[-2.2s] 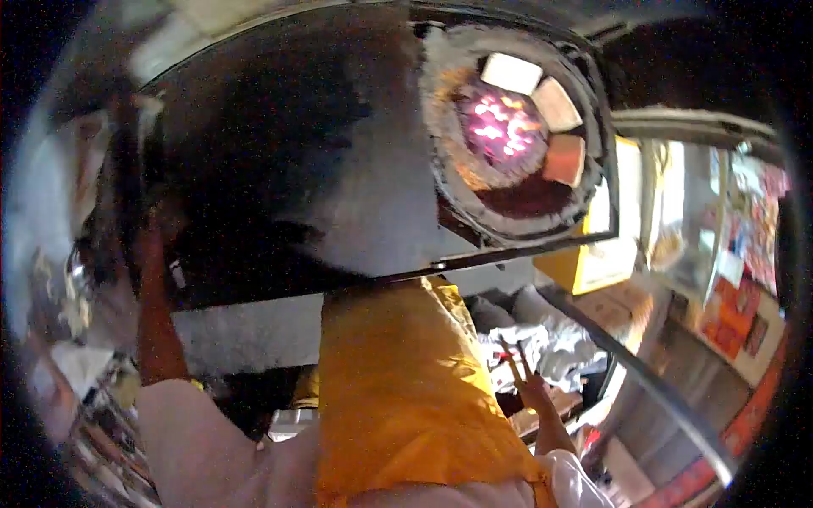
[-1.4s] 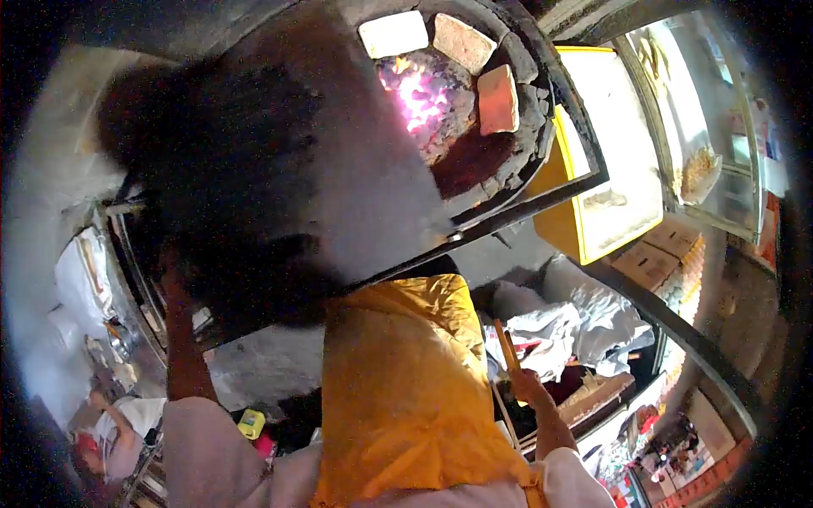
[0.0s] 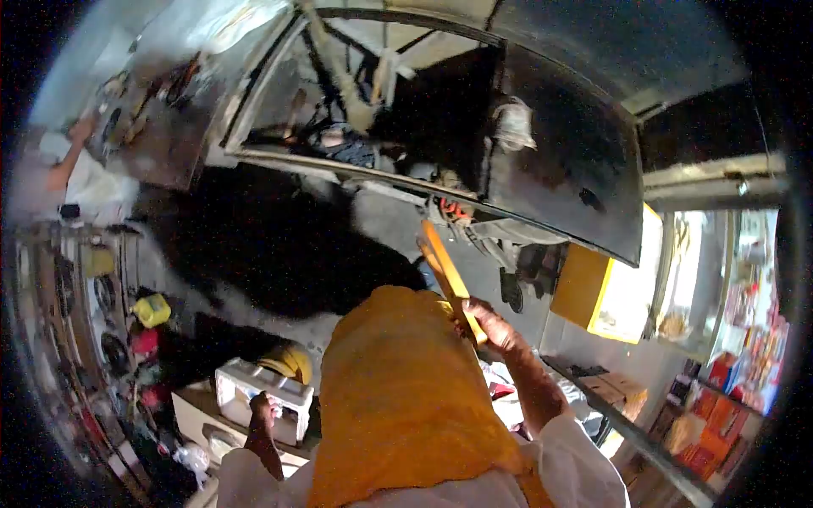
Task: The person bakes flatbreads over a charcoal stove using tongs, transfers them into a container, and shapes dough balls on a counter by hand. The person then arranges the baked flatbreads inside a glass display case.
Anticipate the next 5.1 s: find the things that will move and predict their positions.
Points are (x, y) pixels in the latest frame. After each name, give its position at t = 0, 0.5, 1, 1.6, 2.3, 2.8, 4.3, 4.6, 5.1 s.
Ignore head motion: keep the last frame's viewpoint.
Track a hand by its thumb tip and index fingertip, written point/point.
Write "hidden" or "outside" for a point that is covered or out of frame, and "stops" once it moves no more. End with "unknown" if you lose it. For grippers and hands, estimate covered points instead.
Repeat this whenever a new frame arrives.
bamboo tongs: (451, 279) (370, 198) (370, 198) (370, 198) hidden hidden hidden hidden hidden
strip of dough: hidden hidden (141, 100) (141, 100) (141, 100) (141, 100) (151, 105) (131, 82) (146, 144)
left hand: (269, 385)/(274, 387) (312, 400)/(315, 399) (286, 401)/(288, 398) (216, 341)/(221, 340) (124, 237)/(130, 237) (137, 131)/(131, 114) (119, 179)/(128, 178) (121, 168)/(130, 166) (122, 145)/(133, 143)
right hand: (467, 300)/(456, 304) (375, 236)/(373, 241) (285, 264)/(289, 262) (201, 239)/(210, 231) (157, 143)/(163, 130) (167, 139)/(168, 127) (143, 97)/(140, 96) (117, 92)/(119, 89) (119, 147)/(126, 147)

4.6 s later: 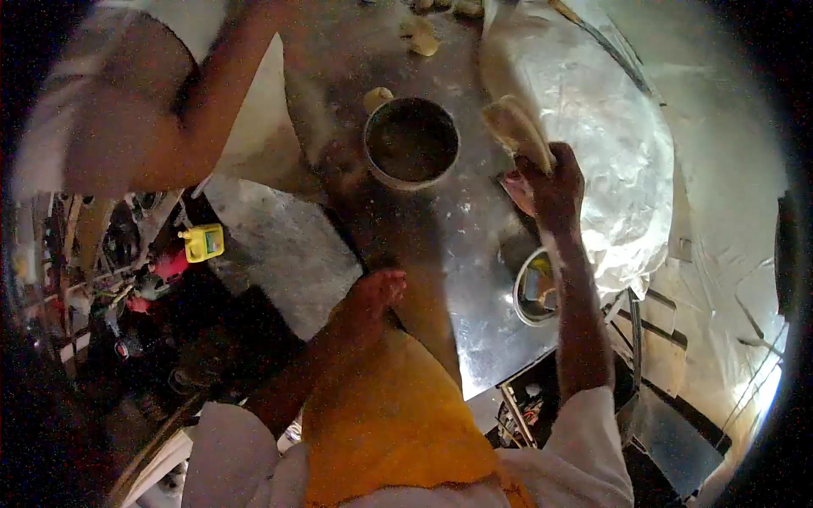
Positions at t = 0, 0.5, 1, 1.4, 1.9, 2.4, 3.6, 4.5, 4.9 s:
round dough ball: hidden hidden hidden (424, 384) (438, 330) hidden (365, 194) hidden hidden
strip of dough: (518, 131) (450, 281) (475, 326) (464, 267) (498, 200) stops
left hand: (391, 283)/(399, 277) (442, 293)/(451, 292) (457, 392)/(470, 377) (430, 399)/(432, 397) (441, 372)/(426, 358) (439, 386)/(443, 383) (356, 187)/(366, 172) (435, 425)/(459, 377) (439, 442)/(462, 413)
right hand: (520, 170)/(524, 161) (447, 315)/(445, 303) (451, 354)/(454, 330) (447, 318)/(457, 302) (462, 325)/(446, 322) (439, 369)/(443, 369) (399, 141)/(403, 136) (416, 402)/(413, 383) (416, 427)/(420, 420)

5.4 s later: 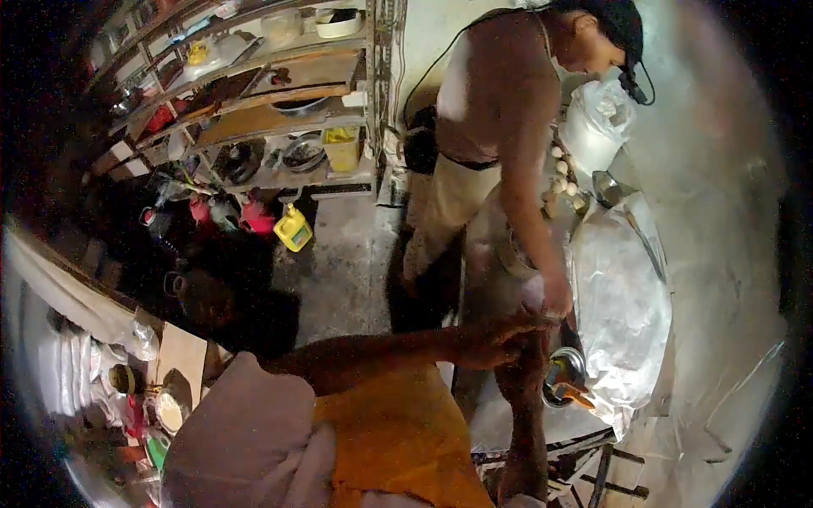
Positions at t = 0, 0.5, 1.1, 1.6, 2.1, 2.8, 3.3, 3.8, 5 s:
left hand: (529, 348)/(552, 323) (545, 333)/(558, 311) (531, 334)/(542, 317) (465, 314)/(462, 311) (521, 361)/(529, 349) (540, 335)/(549, 328) (507, 347)/(525, 338) (532, 328)/(543, 317) (524, 268)/(517, 253)
right hand: (504, 338)/(512, 322) (558, 319)/(561, 293) (543, 319)/(541, 306) (507, 335)/(511, 335) (515, 383)/(532, 377) (507, 389)/(524, 383) (503, 391)/(520, 383) (531, 402)/(528, 386) (527, 396)/(532, 378)

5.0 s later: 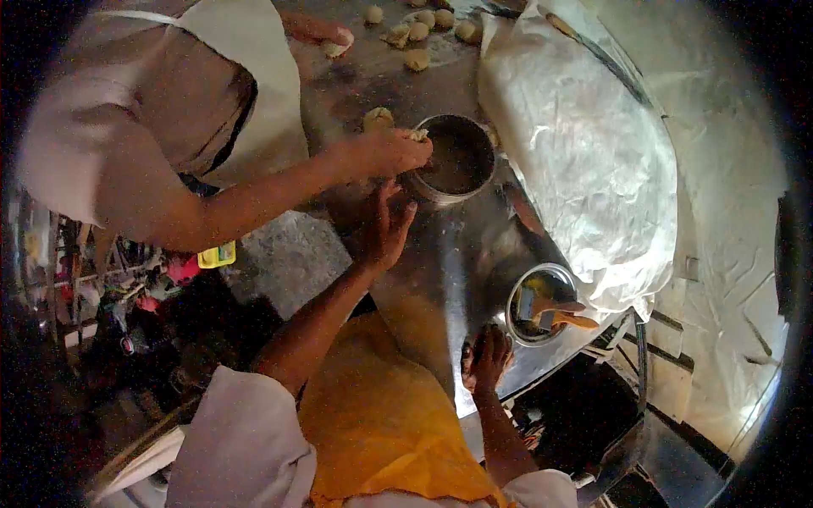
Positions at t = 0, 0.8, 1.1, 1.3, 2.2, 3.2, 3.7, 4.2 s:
round dough ball: (379, 121) (388, 136) (382, 191) (384, 173) (390, 114) stops
small metal pot: (451, 160) (451, 160) (451, 160) (451, 160) (471, 169) (447, 140) stops
left hand: (409, 204)/(391, 179) (466, 170)/(463, 167) (385, 196)/(385, 175) (408, 177)/(403, 155) (442, 180)/(425, 156) (377, 428)/(387, 416) (352, 448)/(364, 442) (383, 470)/(394, 464)
right hand: (503, 345)/(499, 329) (468, 346)/(487, 326) (483, 350)/(492, 330) (507, 348)/(499, 327) (474, 350)/(486, 331) (486, 351)/(509, 339) (413, 431)/(437, 428) (364, 465)/(363, 463)

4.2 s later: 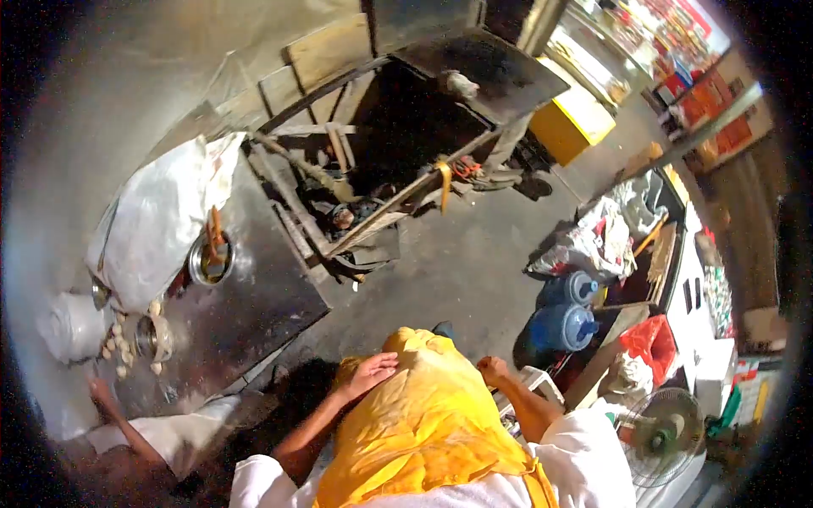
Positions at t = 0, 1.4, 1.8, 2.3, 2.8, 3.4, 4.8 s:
bamboo tongs: (445, 183) (457, 174) (458, 164) (548, 195) (526, 306) (591, 294) (695, 252)
left hand: (391, 372)/(396, 356) (450, 168)/(462, 149) (450, 174)/(447, 165) (507, 233)/(511, 231) (489, 194)/(493, 194) (521, 248)/(518, 246) (609, 132)/(609, 133)
right hand: (477, 367)/(478, 367) (475, 344)/(472, 351) (487, 327)/(485, 334) (544, 213)/(517, 209) (496, 328)/(495, 339) (557, 318)/(563, 327) (621, 198)/(621, 205)

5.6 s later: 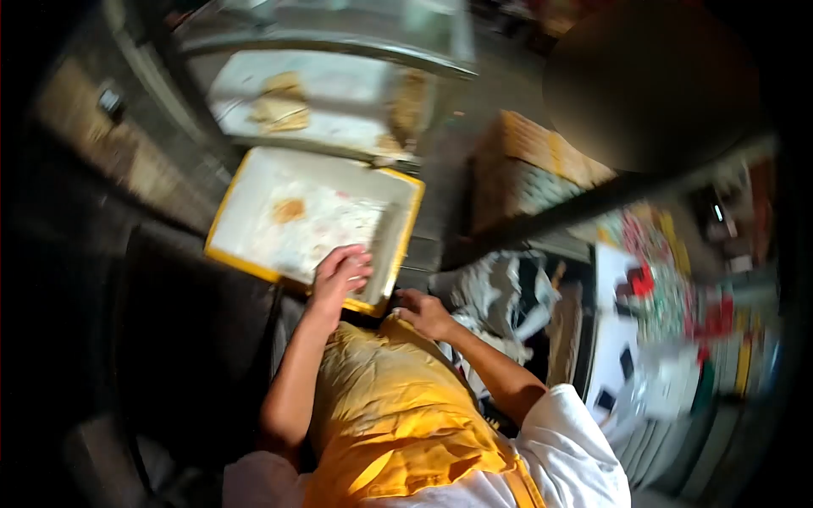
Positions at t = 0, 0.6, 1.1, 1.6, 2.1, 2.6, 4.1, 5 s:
stack of square flatbreads: (280, 113) (280, 113) (269, 117) (264, 152) (276, 163) (277, 127) (289, 138) (289, 138)
stack of square flatbreads: hidden (281, 83) (281, 83) (281, 83) (272, 111) (276, 100) (291, 109) (291, 109)
left hand: (356, 257)/(362, 250) (278, 133)/(283, 138) (263, 107)/(262, 119) (255, 143)/(259, 142) (264, 153)/(267, 155) (277, 105)/(258, 119) (327, 172)/(319, 174) (367, 232)/(362, 229)
right hand: (398, 312)/(400, 293) (321, 127)/(322, 118) (281, 115)/(280, 93) (295, 128)/(284, 104) (296, 125)/(290, 107) (295, 106)/(293, 102) (301, 84)/(305, 92) (306, 77)/(313, 73)

